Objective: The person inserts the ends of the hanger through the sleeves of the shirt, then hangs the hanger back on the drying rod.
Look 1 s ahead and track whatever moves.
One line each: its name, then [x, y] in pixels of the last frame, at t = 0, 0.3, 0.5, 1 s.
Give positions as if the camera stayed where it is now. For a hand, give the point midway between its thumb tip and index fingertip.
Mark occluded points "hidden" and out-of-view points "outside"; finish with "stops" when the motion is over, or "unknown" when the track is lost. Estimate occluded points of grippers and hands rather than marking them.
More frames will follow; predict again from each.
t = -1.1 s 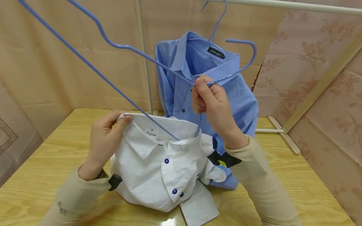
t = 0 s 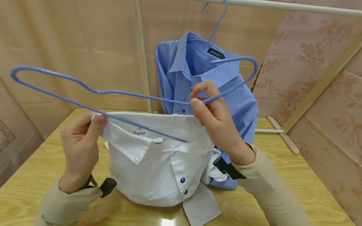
blue wire hanger: [170, 101] [175, 110] [180, 116] [190, 120]
left hand: [107, 116] [98, 121] [94, 125] [97, 133]
right hand: [193, 99] [203, 106] [218, 107] [225, 111]

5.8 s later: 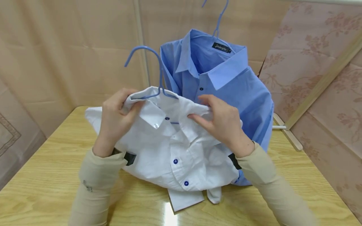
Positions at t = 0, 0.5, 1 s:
white shirt with blue buttons: [170, 148] [174, 143] [181, 138]
blue wire hanger: [160, 92] [180, 85] [187, 77]
left hand: [142, 98] [146, 100] [121, 102]
right hand: [195, 108] [215, 108] [222, 102]

